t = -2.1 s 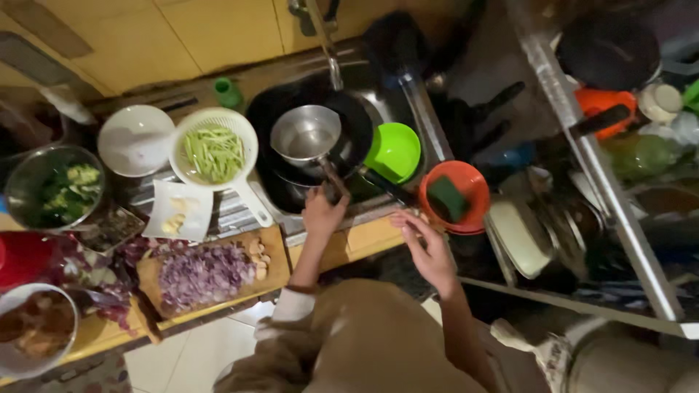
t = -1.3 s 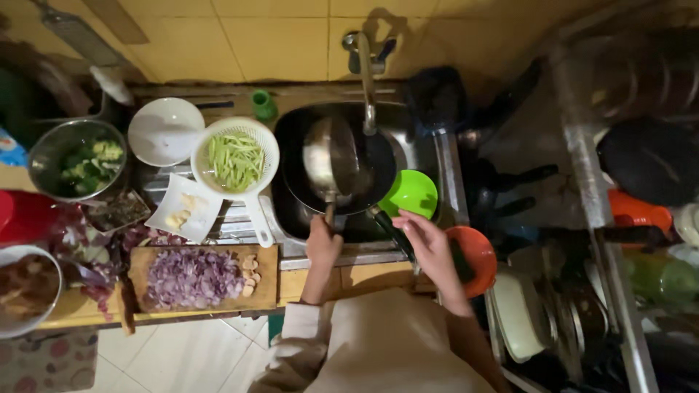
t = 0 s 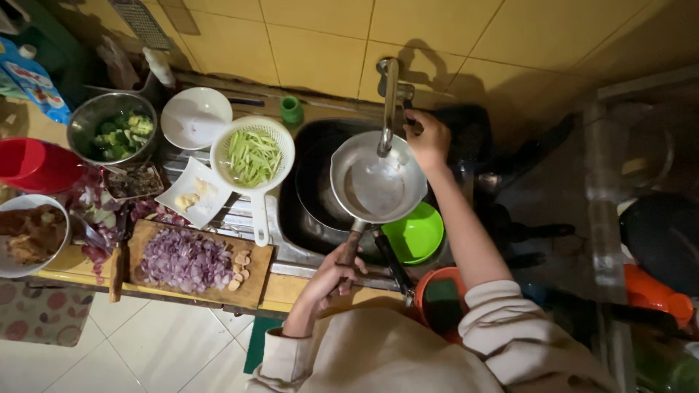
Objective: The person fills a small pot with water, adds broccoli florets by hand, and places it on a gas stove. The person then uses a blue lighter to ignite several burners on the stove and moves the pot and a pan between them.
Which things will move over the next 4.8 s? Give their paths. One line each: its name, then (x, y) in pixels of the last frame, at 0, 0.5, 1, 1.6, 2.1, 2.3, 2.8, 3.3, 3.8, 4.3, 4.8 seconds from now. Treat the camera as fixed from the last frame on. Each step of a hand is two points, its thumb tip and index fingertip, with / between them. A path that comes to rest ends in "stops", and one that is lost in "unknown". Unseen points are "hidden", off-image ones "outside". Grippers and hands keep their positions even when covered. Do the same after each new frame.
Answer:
faucet lever handle: (411, 115) (408, 111) (408, 111) (408, 111) (409, 111) (409, 111) (409, 112) (410, 112) (411, 113) (411, 108) (413, 96)
right hand: (405, 126)/(409, 112) (406, 126)/(413, 106) (405, 124)/(420, 102) (407, 125)/(414, 108) (408, 126)/(412, 109) (408, 127)/(411, 110) (408, 126)/(411, 112) (407, 126)/(410, 111) (410, 126)/(410, 113) (411, 121)/(412, 110) (418, 103)/(415, 92)

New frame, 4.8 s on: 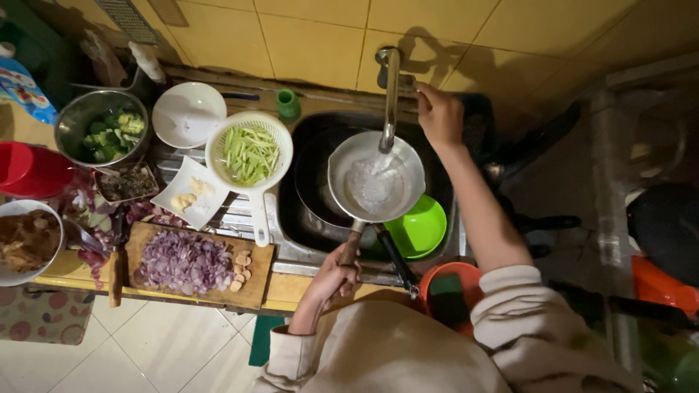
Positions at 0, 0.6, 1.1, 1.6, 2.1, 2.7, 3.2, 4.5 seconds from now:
small metal saucepan with wooden handle: (376, 177) (371, 174) (368, 171) (367, 169) (373, 170) (368, 175) (364, 197) (121, 249)
faucet lever handle: (416, 87) (414, 75) (415, 71) (413, 67) (415, 68) (416, 66) (424, 61) hidden
left hand: (352, 280)/(358, 253) (348, 277)/(355, 253) (348, 276)/(352, 251) (347, 277)/(353, 250) (350, 276)/(357, 251) (352, 281)/(356, 255) (362, 309)/(363, 284) (154, 379)/(154, 342)
right hand: (420, 95)/(418, 83) (418, 72)/(419, 59) (419, 61)/(419, 50) (417, 58)/(421, 45) (421, 58)/(431, 48) (416, 67)/(440, 42) (436, 91)/(445, 76) (163, 188)/(161, 185)

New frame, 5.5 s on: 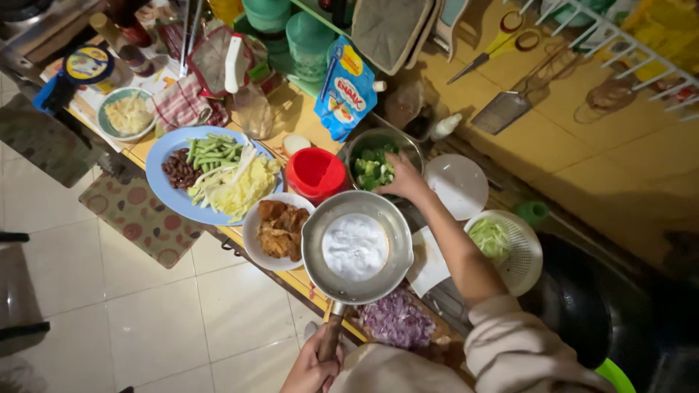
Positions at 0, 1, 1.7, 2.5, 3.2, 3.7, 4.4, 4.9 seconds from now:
small metal saucepan with wooden handle: (356, 247) (360, 240) (360, 237) (356, 235) (356, 234) (360, 228) (341, 238) (342, 240)
handful of broccoli florets: (384, 171) (382, 157) (379, 157) (403, 147) (399, 145) (356, 224) (340, 234) (340, 234)
left hand: (336, 372)/(343, 324) (327, 355)/(337, 318) (331, 352)/(340, 305) (329, 348)/(340, 311) (334, 347)/(342, 315) (336, 340)/(345, 311) (320, 353)/(327, 315) (320, 356)/(327, 330)
right hand: (376, 193)/(386, 150) (377, 159)/(375, 146) (377, 180)/(368, 146) (400, 155)/(399, 141) (398, 152)/(396, 133) (362, 234)/(347, 220) (385, 179)/(389, 148) (375, 183)/(375, 151)

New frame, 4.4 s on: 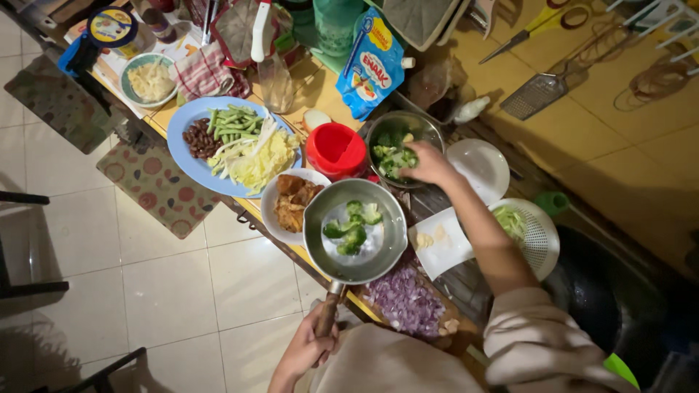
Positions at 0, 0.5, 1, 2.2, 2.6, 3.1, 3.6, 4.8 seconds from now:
handful of broccoli florets: (398, 160) (389, 157) (392, 167) (363, 233) (362, 236) (362, 236) (362, 236) hidden
handful of broccoli florets: hidden hidden hidden (387, 158) (387, 158) (383, 157) (406, 128) (346, 214)
left hand: (332, 345)/(340, 307) (332, 348)/(339, 322) (330, 345)/(337, 317) (333, 336)/(345, 296) (331, 344)/(340, 307) (333, 338)/(339, 301) (333, 339)/(341, 305) (333, 337)/(337, 309)
right hand: (400, 174)/(405, 143) (389, 177)/(391, 145) (391, 184)/(395, 164) (366, 248)/(351, 223) (393, 154)/(398, 130) (387, 172)/(379, 149) (399, 139)/(401, 134) (395, 158)/(386, 140)

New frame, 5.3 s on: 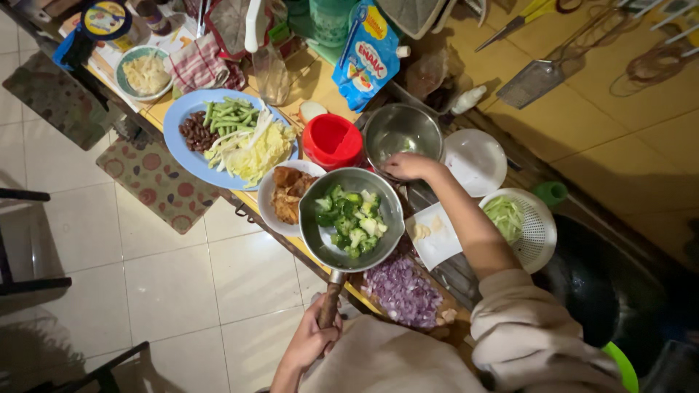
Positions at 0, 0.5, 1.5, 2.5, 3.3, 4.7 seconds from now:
small metal saucepan with wooden handle: (351, 219) (353, 219) (348, 220) (324, 215) (322, 218) (260, 228)
handful of broccoli florets: (389, 169) (393, 171) (348, 205) hidden hidden hidden
small pale broccoli piece: hidden hidden hidden (411, 192) (409, 142) hidden
left hand: (337, 334)/(339, 308) (338, 333)/(341, 305) (335, 335)/(339, 310) (320, 336)/(322, 302) (321, 341)/(323, 315) (260, 358)/(262, 331)
right hand: (387, 169)/(387, 169) (399, 188)/(382, 168) (403, 140)/(401, 129) (410, 199)/(415, 189) (416, 146)/(410, 135) (252, 170)/(241, 141)

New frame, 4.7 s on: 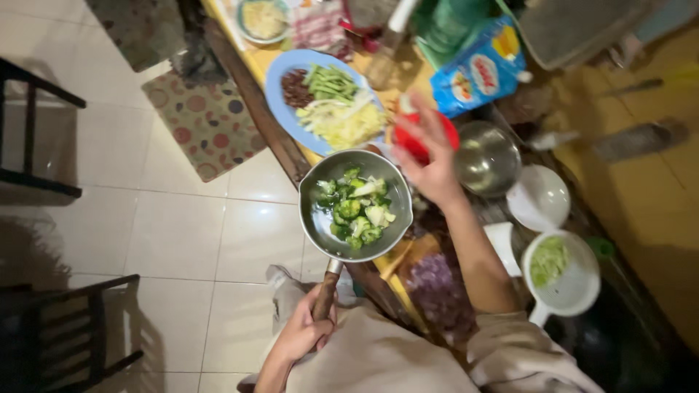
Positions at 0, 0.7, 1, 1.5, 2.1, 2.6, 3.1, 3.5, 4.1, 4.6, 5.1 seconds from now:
small metal saucepan with wooden handle: (355, 205) (157, 125) (107, 69) outside outside outside outside outside outside outside outside
left hand: (332, 327)/(337, 302) (153, 243)/(157, 217) (105, 184)/(109, 162) (46, 81)/(52, 63) outside outside outside outside outside outside outside
right hand: (393, 150)/(396, 121) (158, 108)/(141, 96) (91, 80)/(78, 72) outside outside outside outside outside outside outside outside

